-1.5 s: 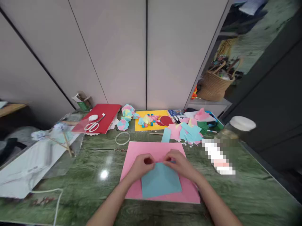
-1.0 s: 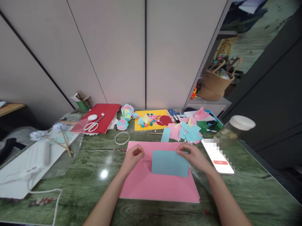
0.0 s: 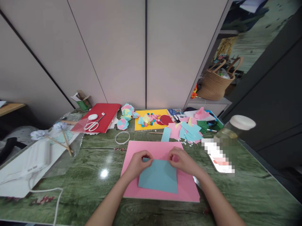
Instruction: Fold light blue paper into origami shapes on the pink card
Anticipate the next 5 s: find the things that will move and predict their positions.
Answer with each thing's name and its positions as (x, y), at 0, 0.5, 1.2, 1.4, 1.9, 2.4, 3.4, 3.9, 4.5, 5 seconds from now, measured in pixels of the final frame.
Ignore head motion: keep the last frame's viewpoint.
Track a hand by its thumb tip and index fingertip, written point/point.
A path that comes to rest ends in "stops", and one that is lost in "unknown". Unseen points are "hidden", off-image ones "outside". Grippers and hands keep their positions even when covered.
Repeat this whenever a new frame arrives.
light blue paper sheet: (159, 175) (163, 164) (153, 187) (152, 189) (156, 174) (161, 171) (160, 173) (160, 173) (159, 173) (161, 168)
left hand: (151, 160)/(152, 161) (148, 155)/(147, 156) (149, 158)/(152, 152) (154, 166)/(155, 145) (151, 156)/(152, 148) (145, 153)/(146, 148) (150, 159)/(156, 153) (150, 159)/(156, 153) (150, 159)/(156, 153) (154, 161)/(157, 152)
right hand: (172, 161)/(171, 162) (178, 152)/(179, 155) (157, 164)/(156, 166) (157, 162)/(158, 168) (165, 152)/(162, 150) (171, 149)/(169, 148) (171, 154)/(168, 153) (171, 155)/(168, 154) (172, 155)/(168, 155) (175, 151)/(172, 147)

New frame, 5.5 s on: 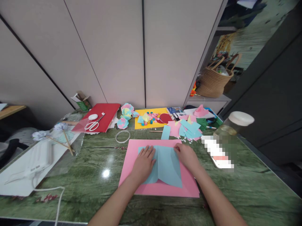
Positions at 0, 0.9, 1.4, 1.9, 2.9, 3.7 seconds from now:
light blue paper sheet: (159, 164) (158, 160) (157, 159) (158, 158) (145, 152) (145, 152)
right hand: (176, 149)/(175, 150) (175, 148)/(178, 152) (176, 151)/(179, 154) (178, 152)/(181, 155) (176, 152)/(179, 157) (180, 154)/(184, 159)

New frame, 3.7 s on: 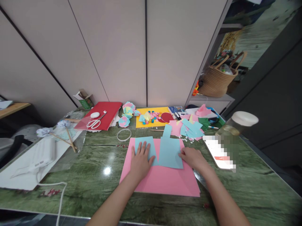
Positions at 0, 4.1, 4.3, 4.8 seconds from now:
light blue paper sheet: (146, 151) (158, 160) (160, 159) (158, 156)
light blue paper half sheet: (171, 153) (163, 118) stops
left hand: (154, 156)/(151, 144) (136, 189)/(140, 179) (135, 192)/(140, 180) (150, 162)/(153, 149)
right hand: (181, 154)/(185, 158) (159, 158)/(159, 144) (160, 158)/(160, 143) (159, 156)/(159, 141)

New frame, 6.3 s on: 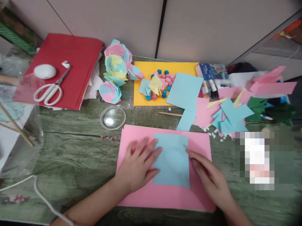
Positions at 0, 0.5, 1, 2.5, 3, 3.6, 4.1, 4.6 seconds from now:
light blue paper sheet: (171, 159) (171, 161) (166, 158) (164, 155) stops
left hand: (159, 171)/(162, 150) (160, 178)/(162, 151) (160, 183)/(162, 151) (151, 185)/(162, 171) (151, 183)/(161, 171) (152, 180)/(161, 170) (155, 178)/(160, 170) (155, 177)/(159, 171)
right hand: (195, 166)/(187, 154) (189, 176)/(181, 173) (171, 158)/(171, 158) (167, 150)/(169, 148) stops

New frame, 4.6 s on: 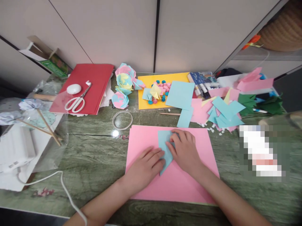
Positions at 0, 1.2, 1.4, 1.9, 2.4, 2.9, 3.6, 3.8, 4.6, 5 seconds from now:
right hand: (169, 142)/(171, 142) (176, 174)/(167, 162) stops

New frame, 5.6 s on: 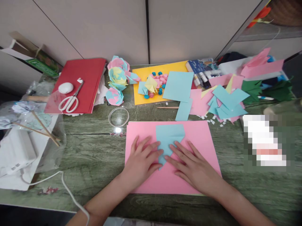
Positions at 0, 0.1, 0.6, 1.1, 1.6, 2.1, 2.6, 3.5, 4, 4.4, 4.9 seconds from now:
left hand: (162, 165)/(164, 152) (162, 166)/(164, 152) (163, 171)/(164, 152) (162, 172)/(164, 152) (159, 159)/(164, 152) (159, 161)/(164, 153) (159, 161)/(164, 153) (160, 163)/(164, 153) (161, 167)/(164, 153) stops

